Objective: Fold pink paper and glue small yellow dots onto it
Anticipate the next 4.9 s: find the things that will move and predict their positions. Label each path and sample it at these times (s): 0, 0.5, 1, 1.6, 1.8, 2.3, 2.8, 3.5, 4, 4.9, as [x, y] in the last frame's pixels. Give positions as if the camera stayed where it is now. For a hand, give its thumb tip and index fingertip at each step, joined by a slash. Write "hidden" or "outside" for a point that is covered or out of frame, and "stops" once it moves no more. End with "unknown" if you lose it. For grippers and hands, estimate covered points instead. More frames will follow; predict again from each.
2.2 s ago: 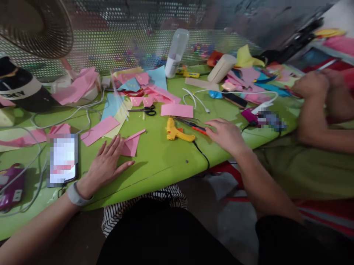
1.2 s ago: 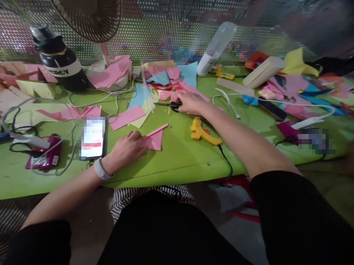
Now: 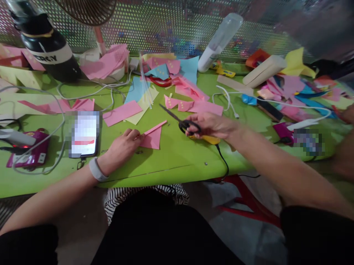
black-handled scissors: [183, 124] [182, 159] [178, 160] [175, 159] [176, 158] [176, 158] [176, 159] [175, 159] [175, 159] [171, 155]
left hand: [137, 143]/[143, 139] [135, 142]/[142, 141] [137, 143]/[146, 140] [139, 144]/[148, 139] [147, 148]/[149, 141] [143, 148]/[149, 143] [144, 148]/[149, 143] [144, 148]/[148, 145] [144, 148]/[148, 145] [139, 151]/[147, 143]
right hand: [185, 130]/[182, 126] [182, 166]/[188, 170] [174, 164]/[181, 175] [170, 166]/[177, 174] [171, 165]/[178, 174] [171, 164]/[178, 174] [169, 166]/[179, 175] [169, 166]/[180, 175] [168, 166]/[180, 175] [165, 160]/[174, 170]

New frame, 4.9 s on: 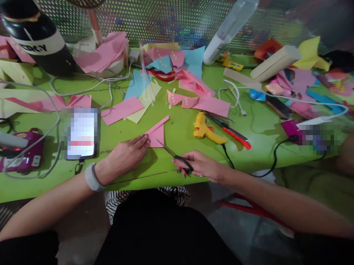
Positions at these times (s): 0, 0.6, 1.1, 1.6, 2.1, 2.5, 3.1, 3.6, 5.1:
black-handled scissors: [176, 158] [173, 155] [172, 153] [170, 153] [169, 152] [169, 152] [174, 150] [151, 103] [151, 102]
folded pink paper piece: [157, 134] [156, 134] [156, 134] [157, 133] [157, 133] [157, 133] [156, 134] [154, 140] [149, 140]
left hand: [140, 151]/[149, 143] [140, 152]/[148, 144] [140, 152]/[148, 144] [140, 152]/[148, 144] [140, 152]/[149, 144] [140, 152]/[148, 144] [140, 151]/[148, 143] [135, 143]/[148, 143] [141, 136]/[149, 132]
right hand: [169, 162]/[178, 172] [166, 159]/[174, 170] [165, 158]/[173, 168] [163, 157]/[171, 167] [163, 157]/[171, 167] [163, 156]/[170, 166] [171, 153]/[178, 166] [153, 109]/[158, 102] [158, 144]/[153, 142]

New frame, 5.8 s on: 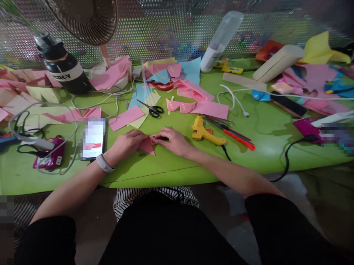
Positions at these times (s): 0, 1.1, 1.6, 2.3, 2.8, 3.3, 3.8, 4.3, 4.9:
folded pink paper piece: [148, 144] [147, 144] [151, 143] [152, 142] [152, 142] [151, 141] [155, 139] stops
left hand: [144, 140]/[148, 138] [142, 140]/[148, 138] [149, 151]/[149, 150] [148, 150]/[153, 151] [149, 150]/[152, 150] stops
right hand: [152, 141]/[153, 140] [152, 142]/[151, 141] [151, 142]/[152, 138] [152, 140]/[153, 137] [153, 139]/[152, 135] [152, 139]/[152, 135] [155, 133]/[155, 132] [157, 154]/[156, 137] [157, 154]/[155, 137]

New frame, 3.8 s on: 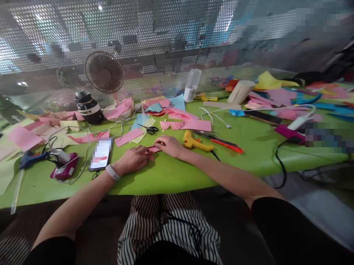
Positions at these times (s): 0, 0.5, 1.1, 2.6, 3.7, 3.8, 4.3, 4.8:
right hand: [153, 145]/[154, 145] [155, 162]/[155, 149] [155, 162]/[154, 150] [155, 163]/[154, 150] [158, 164]/[157, 150] [159, 164]/[158, 151] [152, 154]/[159, 158] [155, 155]/[162, 156]

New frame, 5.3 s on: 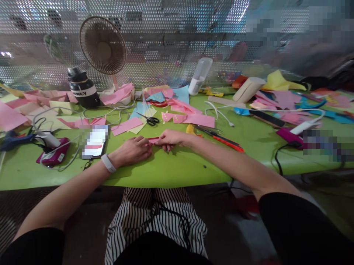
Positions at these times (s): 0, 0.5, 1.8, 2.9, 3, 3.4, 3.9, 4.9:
left hand: [151, 152]/[150, 149] [151, 153]/[150, 149] [150, 154]/[150, 150] [151, 154]/[151, 149] [151, 154]/[150, 149] [152, 154]/[150, 149] [152, 154]/[150, 150] [161, 145]/[149, 154]
right hand: [153, 145]/[160, 147] [156, 142]/[158, 143] [152, 151]/[154, 142] [158, 139]/[160, 141] [157, 139]/[162, 144] [153, 147]/[162, 149] [158, 144]/[166, 147] [157, 146]/[164, 149]

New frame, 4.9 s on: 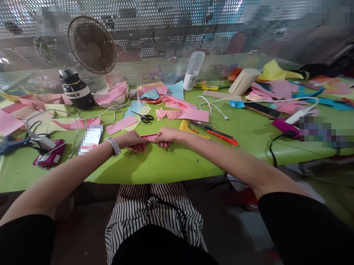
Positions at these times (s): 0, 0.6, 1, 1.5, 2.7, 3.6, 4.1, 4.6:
folded pink paper piece: [149, 138] [147, 140] [143, 142] [145, 142] [142, 143] [142, 143] [144, 141] [144, 140]
left hand: [154, 143]/[143, 152] [148, 144]/[138, 153] [137, 138]/[137, 135] [138, 147]/[142, 138] [138, 147]/[142, 141] [139, 149]/[141, 145] [142, 152]/[144, 145] [142, 153]/[147, 144]
right hand: [151, 143]/[158, 146] [150, 144]/[159, 146] [150, 144]/[157, 147] [145, 148]/[146, 149] [143, 146]/[143, 144] [145, 147]/[141, 145] [145, 143]/[146, 141] [144, 141]/[146, 138]

